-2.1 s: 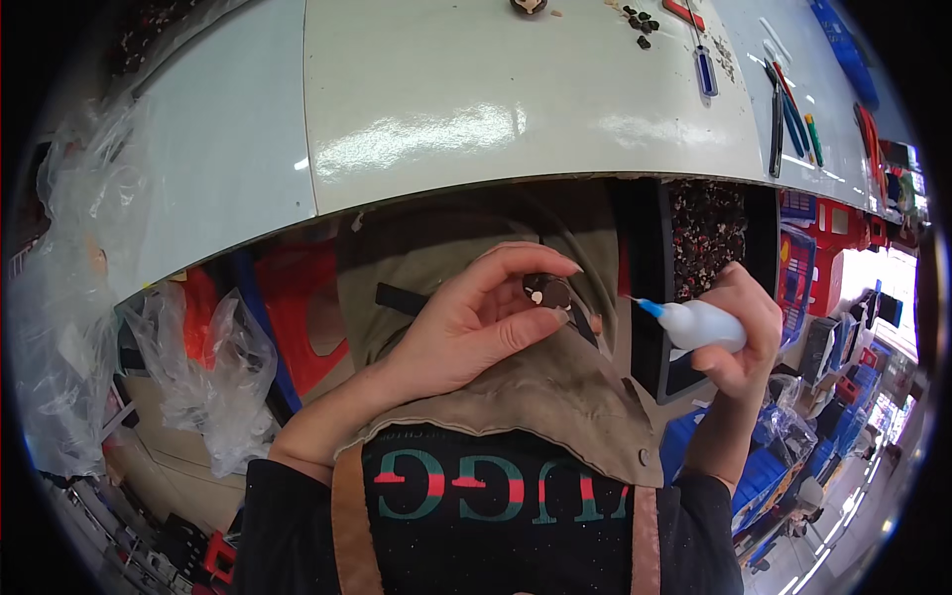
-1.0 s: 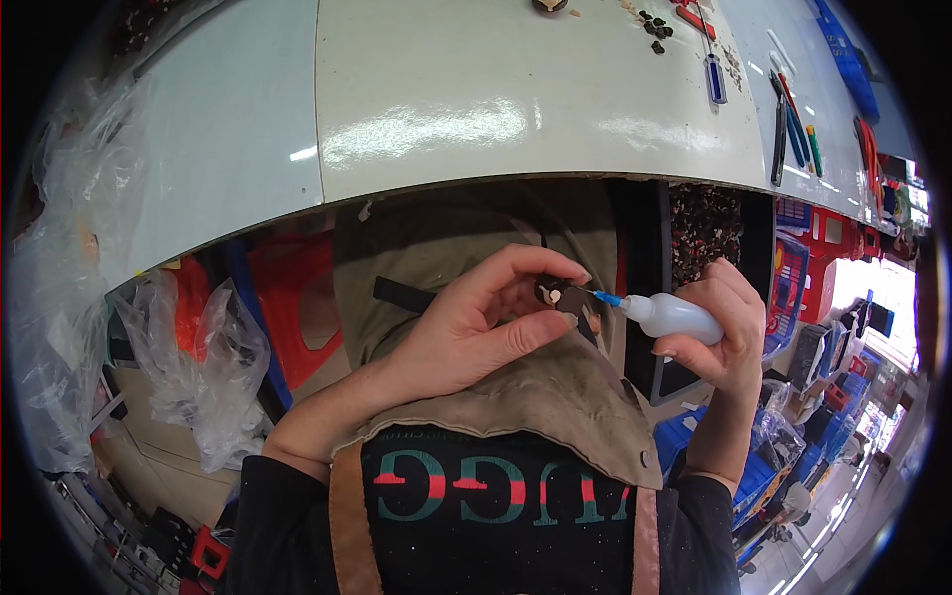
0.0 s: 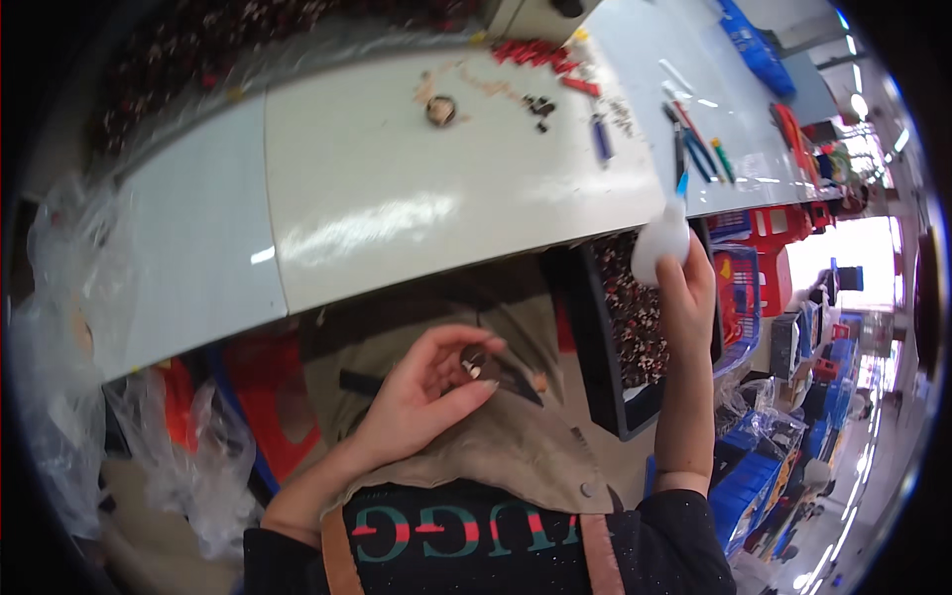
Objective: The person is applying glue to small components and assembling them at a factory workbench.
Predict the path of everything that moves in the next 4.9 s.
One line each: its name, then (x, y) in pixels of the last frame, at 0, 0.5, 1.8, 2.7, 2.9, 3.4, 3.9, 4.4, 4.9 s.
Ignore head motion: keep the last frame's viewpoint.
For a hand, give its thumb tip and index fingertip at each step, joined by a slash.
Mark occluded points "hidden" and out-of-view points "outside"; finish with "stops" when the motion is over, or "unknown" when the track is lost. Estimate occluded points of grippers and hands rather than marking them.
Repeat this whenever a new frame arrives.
white glue bottle with blue nozzle: (662, 242) (656, 94) (661, 103) stops
small dark brown doll figurine: (473, 361) (464, 362) (474, 370) (480, 379) stops
left hand: (484, 389)/(485, 328) (454, 365)/(471, 329) (460, 357)/(492, 335) (470, 361)/(498, 330) (472, 367)/(499, 334) stops
right hand: (654, 252)/(653, 220) (644, 95)/(666, 97) (495, 376)/(493, 364) (499, 382)/(501, 371) (498, 384)/(501, 376) stops

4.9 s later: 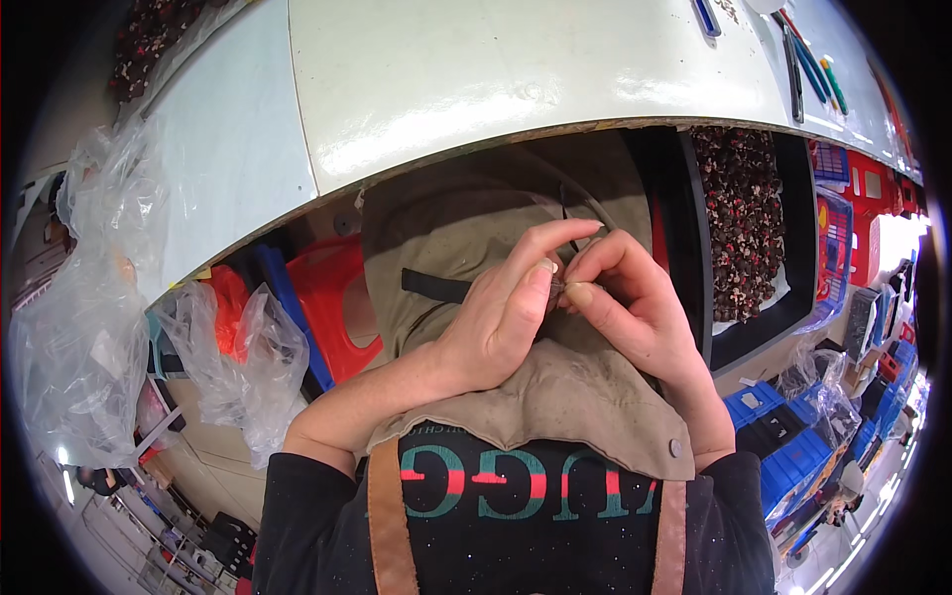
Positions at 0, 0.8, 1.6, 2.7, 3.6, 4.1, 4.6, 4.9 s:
small dark brown doll figurine: (556, 289) (539, 295) (557, 340) (715, 233) hidden hidden hidden hidden
left hand: (546, 269)/(580, 226) (534, 277)/(569, 240) (545, 309)/(577, 255) (723, 236)/(717, 188) unknown

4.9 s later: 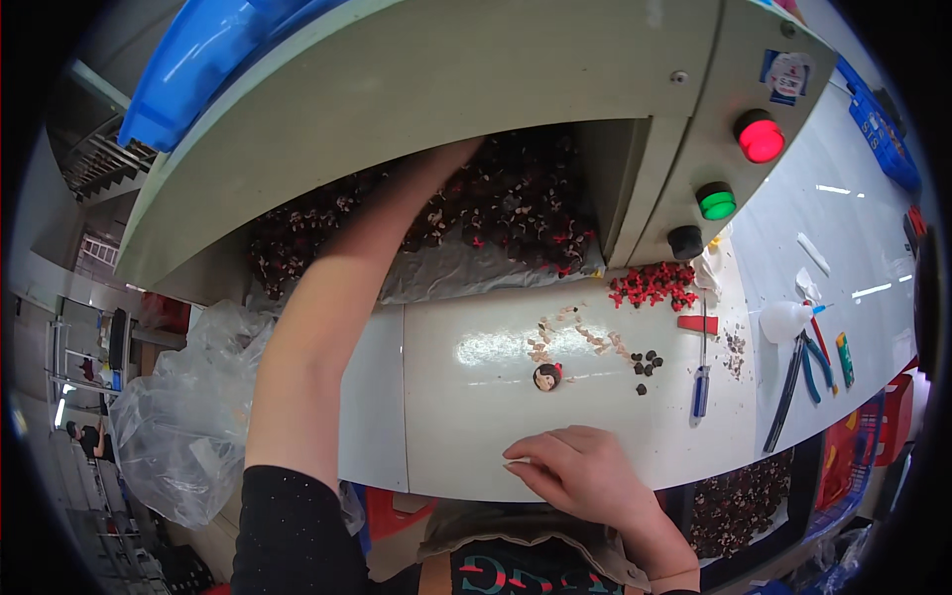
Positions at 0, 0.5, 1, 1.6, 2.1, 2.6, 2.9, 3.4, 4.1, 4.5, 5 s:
small brown doll figurine with red bow: hidden hidden hidden (368, 351) (512, 536) (535, 529) (538, 528) (537, 535) stops
left hand: (495, 102)/(486, 80) (481, 106)/(487, 90) (441, 129)/(455, 108) (354, 330)/(380, 317) (510, 529)/(520, 517) (523, 537)/(541, 514) (522, 538)/(537, 512) (520, 533)/(542, 513) (526, 523)/(549, 510) unknown
right hand: (519, 468)/(520, 456) (522, 465)/(520, 453) (527, 452)/(528, 440) (534, 442)/(535, 431) (545, 535)/(553, 505) (545, 541)/(557, 520) (543, 543)/(558, 519) (533, 555)/(556, 531) (539, 554)/(561, 531) (540, 553)/(557, 535) (540, 555)/(555, 539)

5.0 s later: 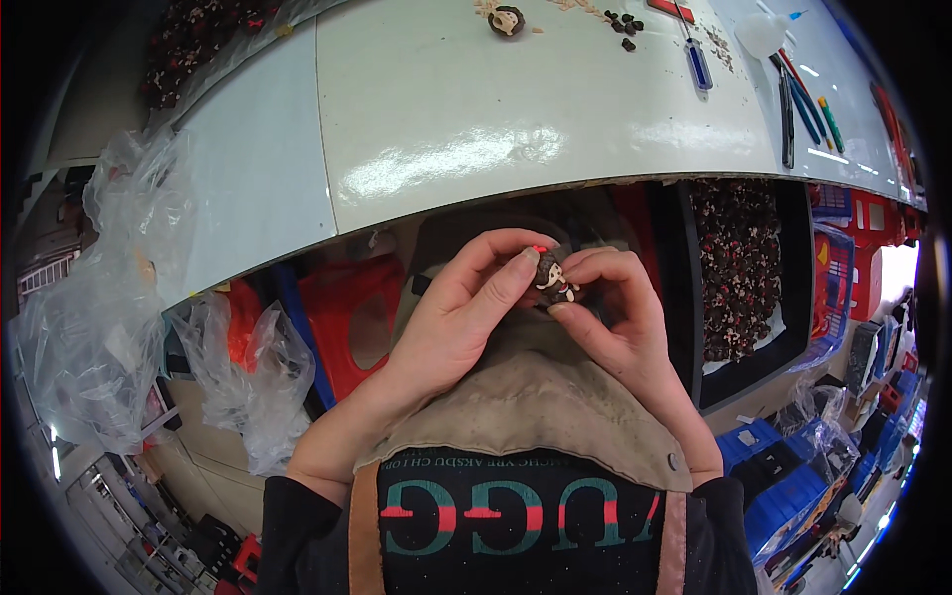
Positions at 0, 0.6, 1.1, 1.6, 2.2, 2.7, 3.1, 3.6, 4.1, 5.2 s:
white glue bottle with blue nozzle: (762, 34) (762, 34) (762, 34) (762, 34) (762, 34) (762, 34) (762, 34) (762, 34) (763, 38) (682, 316)
small brown doll figurine with red bow: (550, 277) (547, 281) (549, 278) (555, 277) (553, 268) (547, 277) (549, 271) (548, 282) (536, 284) (546, 302)
left hand: (522, 254)/(545, 241) (527, 251)/(546, 248) (533, 252)/(547, 246) (538, 257)/(556, 242) (551, 289)/(561, 228) (543, 295)/(558, 246) (542, 296)/(557, 238) (545, 297)/(555, 237) (533, 297)/(544, 240) (538, 328)/(567, 254)
right hand: (556, 312)/(572, 275) (548, 318)/(566, 284) (543, 321)/(567, 284) (542, 326)/(574, 284) unknown

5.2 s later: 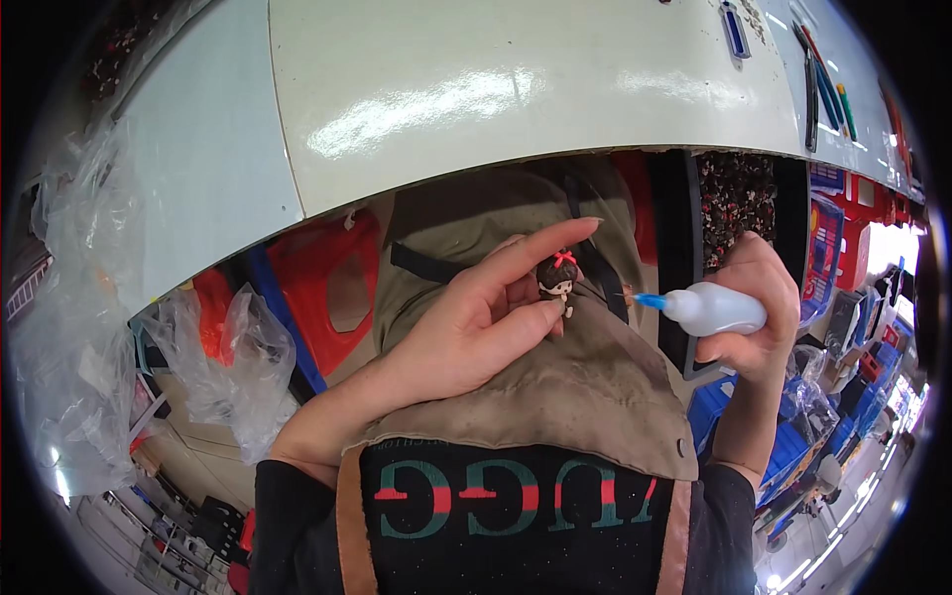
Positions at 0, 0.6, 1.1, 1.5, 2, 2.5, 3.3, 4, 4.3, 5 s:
white glue bottle with blue nozzle: (711, 309) (675, 310) (671, 310) (673, 315) (730, 298) (793, 7) hidden hidden hidden hidden
small brown doll figurine with red bow: (559, 283) (561, 281) (563, 280) (564, 280) (564, 273) (553, 282) (573, 287) (577, 293) (575, 291) (582, 297)
right hand: (678, 362)/(712, 281) (649, 354)/(682, 293) (648, 352)/(682, 294) (649, 355)/(689, 297) (706, 343)/(715, 271) (773, 4)/(790, 8) (599, 312)/(597, 231) (592, 319)/(581, 247) (594, 317)/(575, 241) (590, 319)/(582, 248)

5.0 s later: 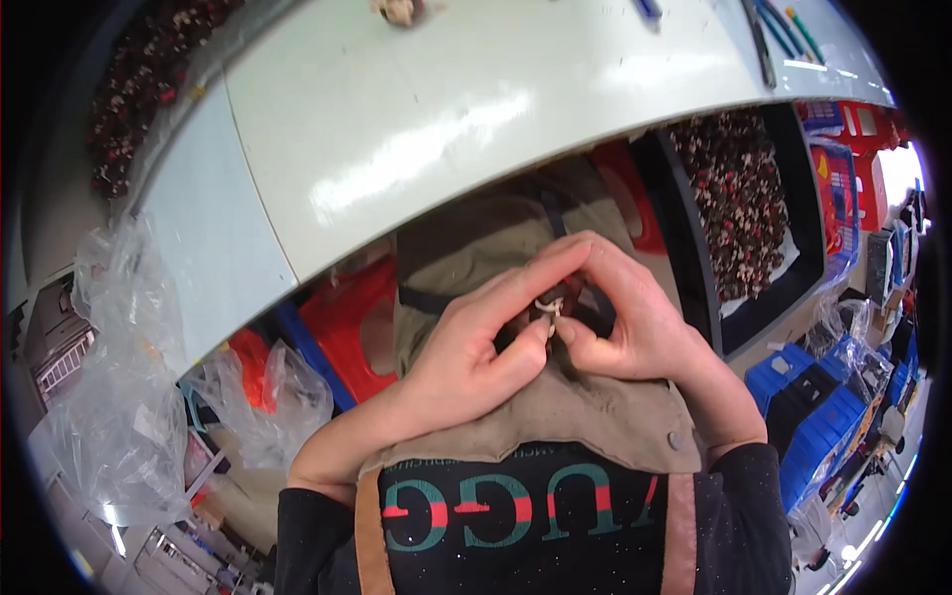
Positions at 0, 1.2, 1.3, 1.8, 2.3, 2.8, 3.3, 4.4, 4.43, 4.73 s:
small brown doll figurine with red bow: (550, 308) (511, 59) (511, 60) (515, 60) (519, 58) (521, 57) (527, 51) stops
left hand: (538, 329)/(579, 246) (482, 80)/(546, 7) (485, 80)/(544, 9) (487, 78)/(545, 2) (494, 79)/(549, 8) (488, 81)/(553, 6) (495, 77)/outside (490, 82)/outside stops
right hand: (566, 327)/(545, 261) (526, 92)/(518, 38) (523, 90)/(519, 37) (538, 91)/(520, 28) (542, 90)/(519, 27) (536, 86)/(527, 31) (546, 84)/(528, 21) stops

